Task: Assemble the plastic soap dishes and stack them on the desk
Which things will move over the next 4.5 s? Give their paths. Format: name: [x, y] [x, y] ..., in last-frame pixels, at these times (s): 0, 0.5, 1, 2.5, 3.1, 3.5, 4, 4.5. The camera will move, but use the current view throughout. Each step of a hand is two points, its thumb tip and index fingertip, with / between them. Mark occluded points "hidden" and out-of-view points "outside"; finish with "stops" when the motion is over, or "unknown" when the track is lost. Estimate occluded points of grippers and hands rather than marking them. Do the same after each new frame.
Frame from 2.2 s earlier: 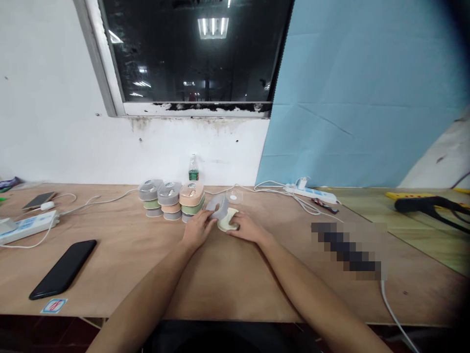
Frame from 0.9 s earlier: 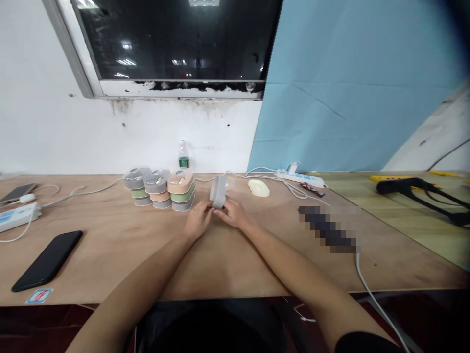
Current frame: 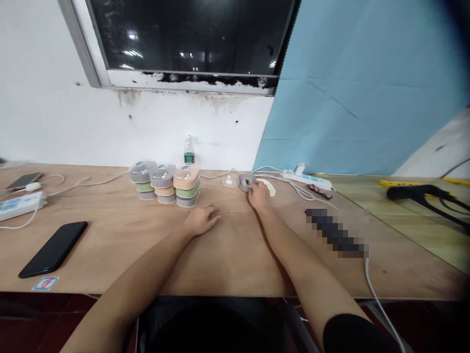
peach soap dish body: [186, 177] [186, 177] [186, 177] [203, 187] [222, 211] [217, 209] stops
clear soap dish lid: [186, 173] [186, 173] [186, 173] [203, 181] [222, 203] [226, 198] [230, 171] [221, 179]
left hand: [218, 217]/[220, 212] [219, 218]/[220, 213] [219, 218]/[220, 213] [205, 201]/[207, 189] [224, 232]/[226, 205] [215, 207]/[216, 191] [221, 222]/[219, 201] [221, 227]/[218, 203]
right hand: [252, 190]/[249, 184] [253, 190]/[257, 180] [251, 191]/[250, 182] [228, 193]/[228, 182] [224, 197]/[225, 196] [237, 186]/[231, 183] [236, 175]/[236, 168] [223, 181]/[218, 178]

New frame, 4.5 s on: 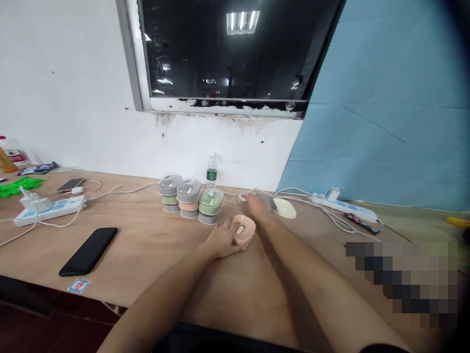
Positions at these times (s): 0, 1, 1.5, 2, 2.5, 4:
peach soap dish body: [242, 229] [241, 230] [240, 224] [240, 216] [237, 206] [247, 220]
cream soap dish insert: hidden hidden hidden hidden [253, 211] [283, 204]
left hand: [245, 252]/[241, 224] [245, 251]/[242, 225] [244, 240]/[239, 223] [238, 222]/[236, 219] [236, 221]/[235, 212] [246, 238]/[246, 225]
right hand: [246, 201]/[240, 196] [249, 204]/[243, 200] [257, 207]/[253, 202] [253, 213]/[250, 207] [264, 211]/[264, 211] [284, 213]/[281, 208]

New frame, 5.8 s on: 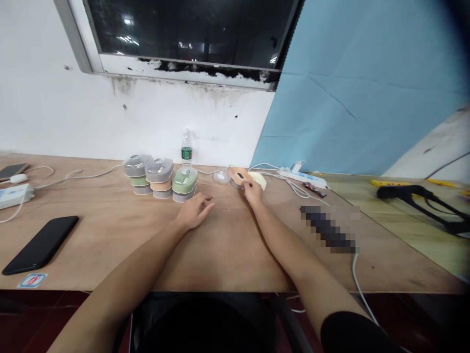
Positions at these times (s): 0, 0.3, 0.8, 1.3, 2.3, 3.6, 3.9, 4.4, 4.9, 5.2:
green soap dish body: [185, 180] [185, 180] [185, 180] [188, 182] [214, 203] [208, 200] [209, 201] [208, 200] [212, 190] [203, 182]
clear soap dish lid: [185, 176] [185, 176] [185, 176] [187, 176] [215, 195] [221, 175] stops
left hand: [214, 206]/[214, 201] [215, 207]/[215, 202] [213, 206]/[213, 198] [194, 193]/[190, 178] [215, 220]/[219, 199] [212, 218]/[210, 198] [212, 218]/[210, 199] [212, 215]/[209, 202] [208, 195]/[208, 197] [200, 189]/[201, 192]
right hand: [245, 182]/[244, 186] [244, 183]/[246, 179] [240, 182]/[239, 178] [232, 190]/[230, 189] [222, 191]/[218, 191] [221, 175]/[223, 171] [224, 178]/[222, 178] [220, 180]/[219, 174] [222, 189]/[224, 183] [229, 186]/[228, 186]

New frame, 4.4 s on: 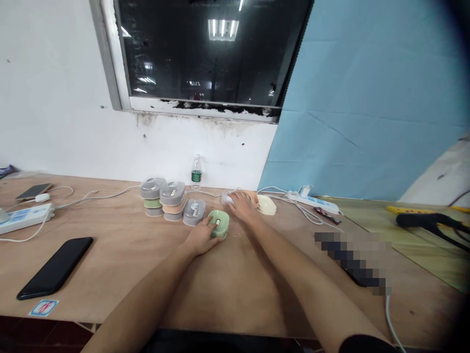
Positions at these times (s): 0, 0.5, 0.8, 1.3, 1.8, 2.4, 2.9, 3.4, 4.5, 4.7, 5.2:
green soap dish body: [218, 224] [222, 213] [214, 205] [221, 209] [224, 213] [225, 215] [225, 216] [220, 206] [246, 196] stops
cream soap dish insert: hidden hidden [226, 213] [293, 192] [270, 197] [267, 201] [267, 201] [271, 203] stops
left hand: [222, 239]/[219, 225] [219, 219]/[218, 220] [211, 212]/[212, 214] [218, 219]/[217, 214] [222, 225]/[221, 218] [225, 228]/[223, 220] [225, 229]/[224, 221] [219, 222]/[220, 211] [219, 229]/[216, 219] [218, 229]/[215, 219] [211, 226]/[206, 211]
right hand: [229, 203]/[227, 196] [232, 212]/[233, 206] [239, 209]/[238, 209] [288, 203]/[296, 199] [268, 204]/[269, 199] [266, 207]/[269, 202] [268, 209]/[268, 203] [232, 222]/[229, 215] unknown

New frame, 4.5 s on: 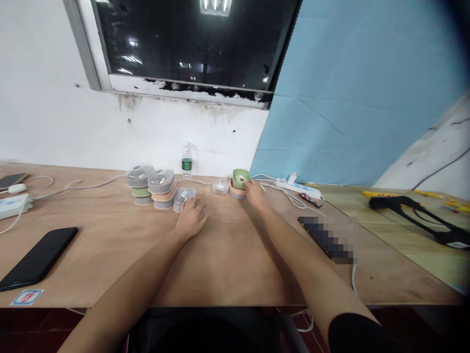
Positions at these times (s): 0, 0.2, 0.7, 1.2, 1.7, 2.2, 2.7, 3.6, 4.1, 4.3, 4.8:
left hand: [208, 215]/[205, 206] [208, 215]/[204, 206] [201, 213]/[195, 199] unknown

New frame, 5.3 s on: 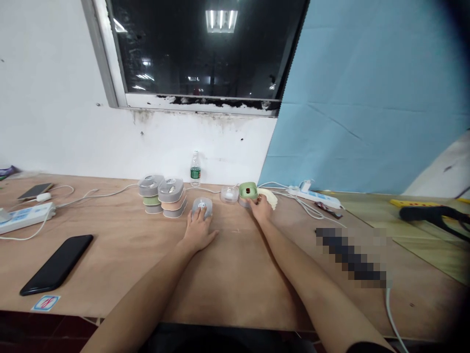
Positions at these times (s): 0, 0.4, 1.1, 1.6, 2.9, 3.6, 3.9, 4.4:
right hand: [248, 199]/[257, 195] [240, 199]/[259, 191] [241, 197]/[259, 191] [241, 196]/[254, 196] [241, 195]/[243, 191] [251, 195]/[251, 193] stops

